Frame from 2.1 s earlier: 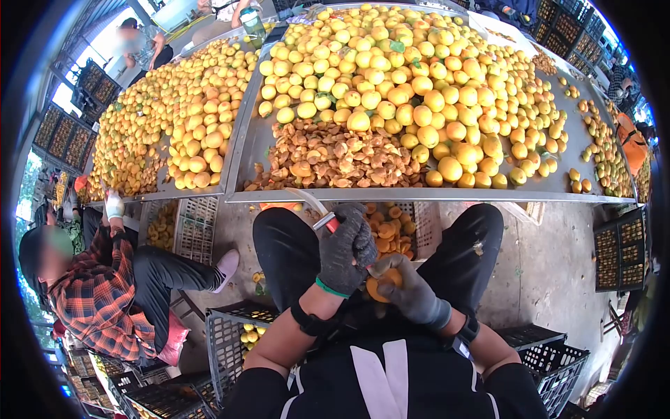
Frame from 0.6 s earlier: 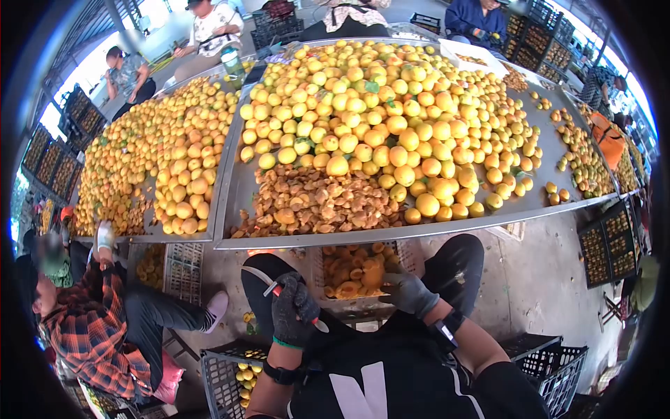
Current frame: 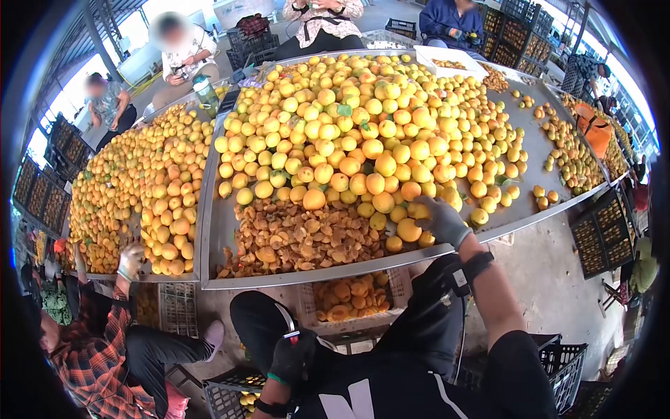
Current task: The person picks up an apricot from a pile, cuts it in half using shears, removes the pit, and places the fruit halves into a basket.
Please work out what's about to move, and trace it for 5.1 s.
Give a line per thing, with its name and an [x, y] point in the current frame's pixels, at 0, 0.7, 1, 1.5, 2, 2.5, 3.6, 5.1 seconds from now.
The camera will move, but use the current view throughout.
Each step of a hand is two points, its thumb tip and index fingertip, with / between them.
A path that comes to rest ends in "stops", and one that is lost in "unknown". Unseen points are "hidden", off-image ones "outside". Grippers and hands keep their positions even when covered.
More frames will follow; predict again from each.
red-handled curved knife: [292, 334] [316, 321] [318, 320] [320, 318] [334, 320] [368, 318] [363, 335] [330, 310]
yellow-orange apricot: [418, 209] [418, 209] [441, 219] [433, 239] [421, 266] [378, 318] [380, 336] [386, 311]
left hand: [311, 336]/[314, 340] [334, 325]/[333, 326] [337, 325]/[335, 325] [337, 324]/[334, 324] [348, 324]/[338, 315] [365, 349]/[363, 340] [355, 347]/[350, 332] [344, 333]/[332, 315]
right hand: [419, 225]/[418, 201] [440, 217]/[438, 199] [436, 232]/[446, 193] [453, 243]/[460, 227] [428, 265]/[415, 243] [382, 315]/[365, 302] [372, 354]/[366, 325] [396, 317]/[384, 290]

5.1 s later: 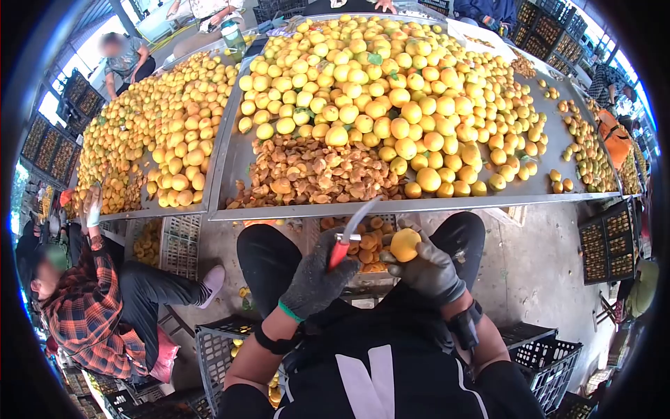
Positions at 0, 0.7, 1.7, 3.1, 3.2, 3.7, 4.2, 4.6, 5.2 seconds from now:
red-handled curved knife: [345, 238] [365, 286] [359, 268] [368, 250] [367, 251] [360, 257] [329, 252] [381, 280] [351, 251]
yellow-orange apricot: [405, 245] [397, 266] [384, 257] [382, 234] [381, 234] [376, 241] [386, 233] [369, 286] [366, 259]
left hand: [357, 265]/[346, 246] [362, 299]/[354, 278] [355, 279]/[353, 262] [368, 268]/[357, 250] [366, 269]/[356, 250] [354, 267]/[348, 252] [346, 270]/[336, 254] [378, 304]/[369, 253] [380, 274]/[367, 248]
right hand: [416, 251]/[403, 226] [383, 294]/[392, 253] [370, 278]/[377, 242] [390, 240]/[376, 222] [397, 235]/[372, 224] [385, 241]/[372, 226] [402, 223]/[383, 226] [357, 298]/[354, 272] [368, 254]/[371, 241]

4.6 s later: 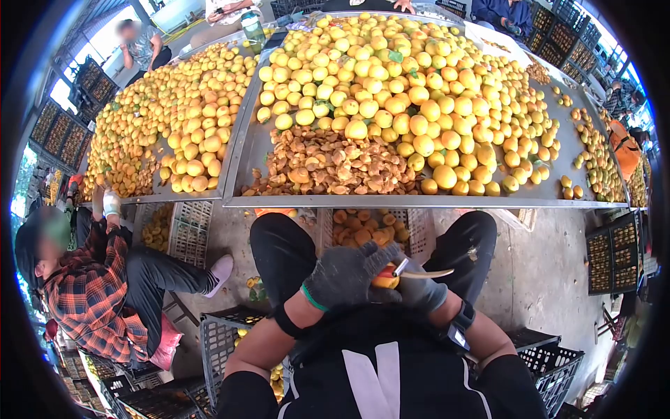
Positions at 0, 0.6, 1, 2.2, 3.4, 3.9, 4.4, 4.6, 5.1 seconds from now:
red-handled curved knife: [399, 271] [370, 240] [391, 261] [351, 207] [368, 223] [325, 220] [325, 225] [314, 226] [314, 233]
yellow-orange apricot: [386, 277] [385, 250] [391, 259] [415, 234] [388, 298] [380, 288] [380, 279] stops
left hand: [394, 295]/[388, 243] [398, 264]/[386, 238] [395, 281]/[391, 230] [376, 228]/[382, 210] [383, 252]/[394, 239] [358, 225]/[365, 215] [359, 229]/[366, 223] [341, 218]/[359, 213] [338, 227]/[353, 225]
right hand: [372, 289]/[371, 263] [387, 244]/[390, 232] [374, 269]/[385, 237] [421, 219]/[410, 217] [380, 290]/[369, 286] [377, 278]/[367, 272] [375, 285]/[368, 268] [375, 283]/[371, 261] [373, 289]/[372, 263]

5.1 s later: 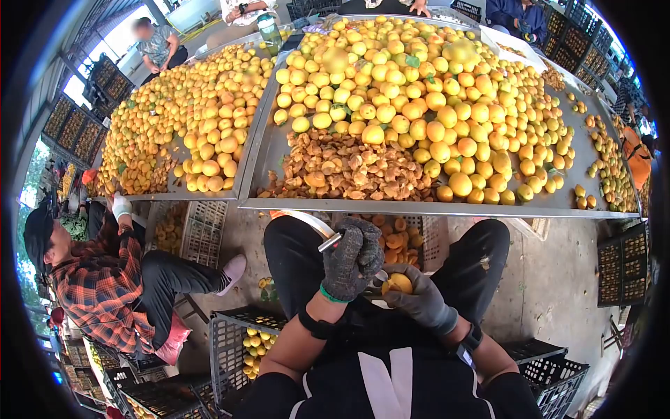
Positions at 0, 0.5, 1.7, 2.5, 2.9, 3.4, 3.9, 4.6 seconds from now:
red-handled curved knife: [330, 239] [333, 238] [348, 237] [339, 228] [330, 230] [335, 252] [345, 246] [301, 235]
yellow-orange apricot: [397, 287] [394, 292] [395, 288] [392, 281] [402, 273] [386, 288] [385, 292] [402, 274]
left hand: [354, 234]/[368, 232] [357, 231]/[372, 237] [373, 233]/[382, 237] [359, 219]/[372, 228] [354, 223]/[364, 230] [361, 246]/[366, 244] [371, 244]/[376, 246] [315, 228]/[328, 239]
right hand: [385, 296]/[386, 270] [388, 299]/[386, 279] [406, 273]/[385, 274] [389, 282]/[387, 270] [395, 282]/[394, 257] [379, 303]/[375, 275] [378, 301]/[376, 283] [411, 251]/[387, 259]

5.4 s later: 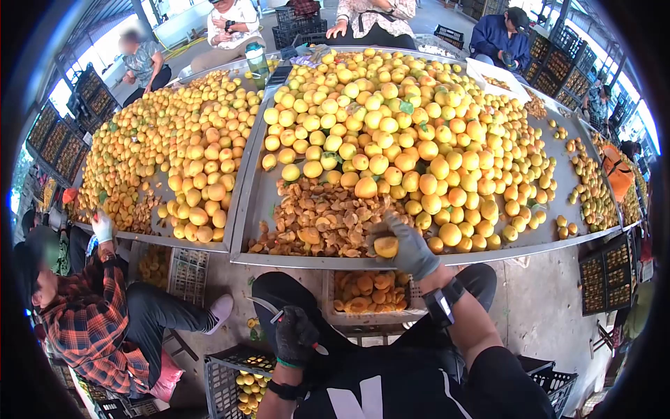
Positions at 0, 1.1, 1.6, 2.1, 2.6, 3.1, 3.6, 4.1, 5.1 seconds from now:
red-handled curved knife: [277, 314] [307, 314] [334, 306] [378, 318] [309, 316] [355, 332] [386, 337] [396, 328] [404, 319]
greenish-yellow apricot: hidden [443, 199] [433, 255] [398, 315] [385, 308] [371, 339] [399, 345] [412, 336] [440, 320]
left hand: [284, 311]/[299, 316] [324, 314]/[326, 320] [352, 307]/[352, 311] [377, 328]/[376, 321] [316, 335]/[319, 325] [352, 350]/[344, 335] [367, 350]/[372, 334] [395, 352]/[393, 332] [404, 345]/[395, 319]
right hand: [390, 220]/[372, 231] [427, 211]/[440, 197] [446, 243]/[427, 240] [395, 302]/[382, 299] [397, 286]/[371, 300] [367, 353]/[361, 324] [386, 358]/[391, 332] [408, 342]/[403, 325] [448, 332]/[436, 300]

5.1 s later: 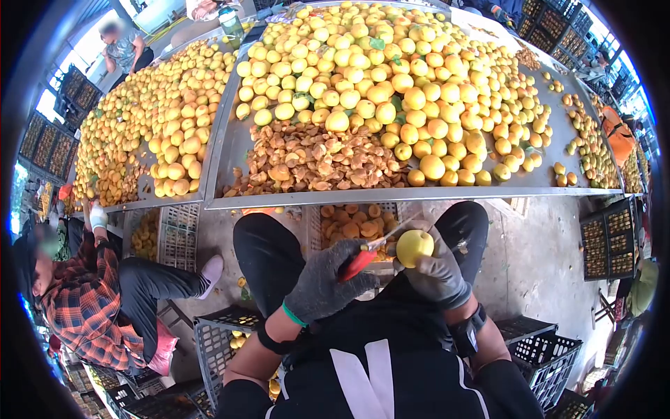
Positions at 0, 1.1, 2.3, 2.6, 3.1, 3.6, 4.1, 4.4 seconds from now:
red-handled curved knife: [371, 248] [363, 261] [375, 242] [370, 244] [350, 244] [381, 271] [387, 273] [387, 266]
greenish-yellow apricot: [415, 248] [395, 247] [393, 225] [388, 226] [392, 219] [380, 274] [375, 281] [375, 275]
left hand: [372, 280]/[361, 248] [357, 281]/[352, 258] [372, 261]/[357, 239] [369, 261]/[353, 241] [353, 264]/[340, 244] [378, 295]/[368, 252] [384, 300]/[382, 254] [389, 291]/[379, 246]
right hand: [423, 263]/[409, 225] [376, 276]/[388, 232] [396, 234]/[385, 207] [403, 229]/[375, 213] [409, 214]/[384, 212] [383, 258]/[364, 255] [364, 277]/[364, 258] [368, 273]/[370, 252]

